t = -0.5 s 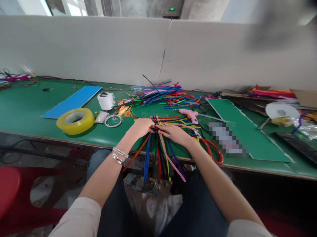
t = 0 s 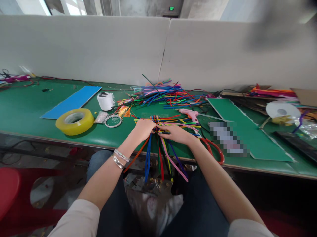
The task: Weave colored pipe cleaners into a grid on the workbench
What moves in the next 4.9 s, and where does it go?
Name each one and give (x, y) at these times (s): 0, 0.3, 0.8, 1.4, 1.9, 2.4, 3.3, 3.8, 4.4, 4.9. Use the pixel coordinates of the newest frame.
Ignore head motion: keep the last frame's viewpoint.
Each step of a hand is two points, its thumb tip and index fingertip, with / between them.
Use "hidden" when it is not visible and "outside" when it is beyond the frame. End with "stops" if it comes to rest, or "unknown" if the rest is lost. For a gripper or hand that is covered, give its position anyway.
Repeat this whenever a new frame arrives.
left hand: (153, 131)/(152, 130) (153, 132)/(152, 131) (153, 132)/(150, 134) (153, 131)/(151, 132) (152, 132)/(150, 133) (153, 132)/(150, 133) (152, 132)/(151, 133) (152, 132)/(152, 132) (147, 132)/(148, 129) (143, 126)/(144, 127)

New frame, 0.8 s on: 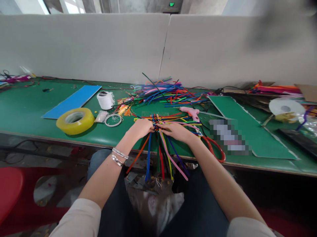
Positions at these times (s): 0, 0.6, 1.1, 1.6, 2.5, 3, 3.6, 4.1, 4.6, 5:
left hand: (153, 130)/(151, 132) (154, 130)/(152, 130) (153, 131)/(150, 132) (154, 130)/(151, 132) (152, 130)/(151, 132) (152, 130)/(153, 131) (148, 130)/(149, 128) (143, 125)/(145, 125) (144, 127)/(148, 126) (150, 132)/(148, 128)

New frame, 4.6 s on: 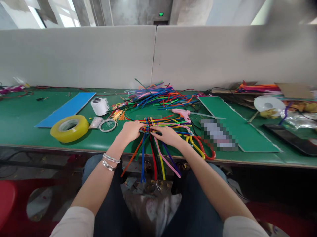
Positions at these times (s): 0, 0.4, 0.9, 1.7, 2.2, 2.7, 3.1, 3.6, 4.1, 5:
left hand: (137, 130)/(141, 129) (143, 135)/(141, 131) (143, 134)/(142, 132) (145, 132)/(141, 133) (144, 130)/(141, 134) (142, 132)/(139, 136) (140, 131)/(137, 134) (140, 131)/(139, 134) (141, 131)/(142, 134) (142, 132)/(142, 133)
right hand: (152, 133)/(150, 128) (153, 133)/(150, 128) (153, 133)/(150, 127) (153, 133)/(150, 128) (153, 133)/(150, 128) (155, 137)/(150, 128) (151, 132)/(151, 128) (146, 139)/(144, 130) (151, 141)/(145, 131) (151, 141)/(144, 130)

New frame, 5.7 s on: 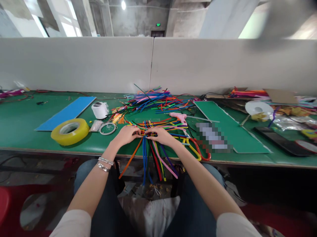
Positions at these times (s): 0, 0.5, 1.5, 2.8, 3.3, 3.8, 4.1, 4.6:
left hand: (141, 136)/(140, 136) (140, 135)/(140, 134) (140, 125)/(140, 122) (143, 133)/(145, 134) (143, 136)/(145, 134) (143, 134)/(145, 133) (143, 134)/(145, 133) (146, 135)/(146, 133)

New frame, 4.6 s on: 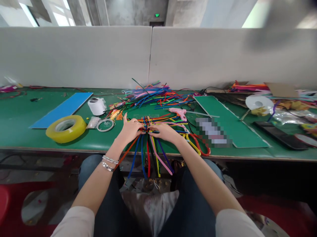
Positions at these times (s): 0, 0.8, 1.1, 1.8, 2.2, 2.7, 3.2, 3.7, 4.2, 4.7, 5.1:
left hand: (144, 131)/(145, 129) (145, 130)/(145, 130) (146, 131)/(145, 129) (147, 130)/(149, 129) (147, 130)/(148, 129) (144, 132)/(146, 129) (143, 131)/(146, 129) (142, 130)/(146, 129) (141, 127)/(142, 121) stops
right hand: (150, 134)/(146, 129) (156, 132)/(152, 128) (155, 131)/(152, 128) (153, 133)/(150, 128) (152, 133)/(149, 128) (150, 133)/(149, 126) (150, 133)/(148, 127) (149, 133)/(148, 127) (151, 128)/(150, 121) (153, 128)/(149, 122) (152, 127)/(146, 122)

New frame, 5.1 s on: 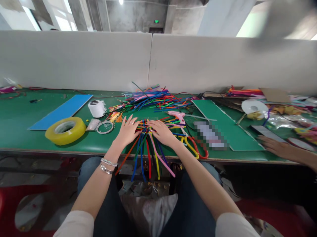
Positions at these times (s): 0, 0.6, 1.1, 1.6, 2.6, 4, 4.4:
right hand: (151, 130)/(146, 125) (136, 146)/(141, 147) (138, 143)/(142, 146) (141, 136)/(138, 130) (144, 138)/(138, 138) (143, 170)/(144, 176) (148, 148)/(141, 148)

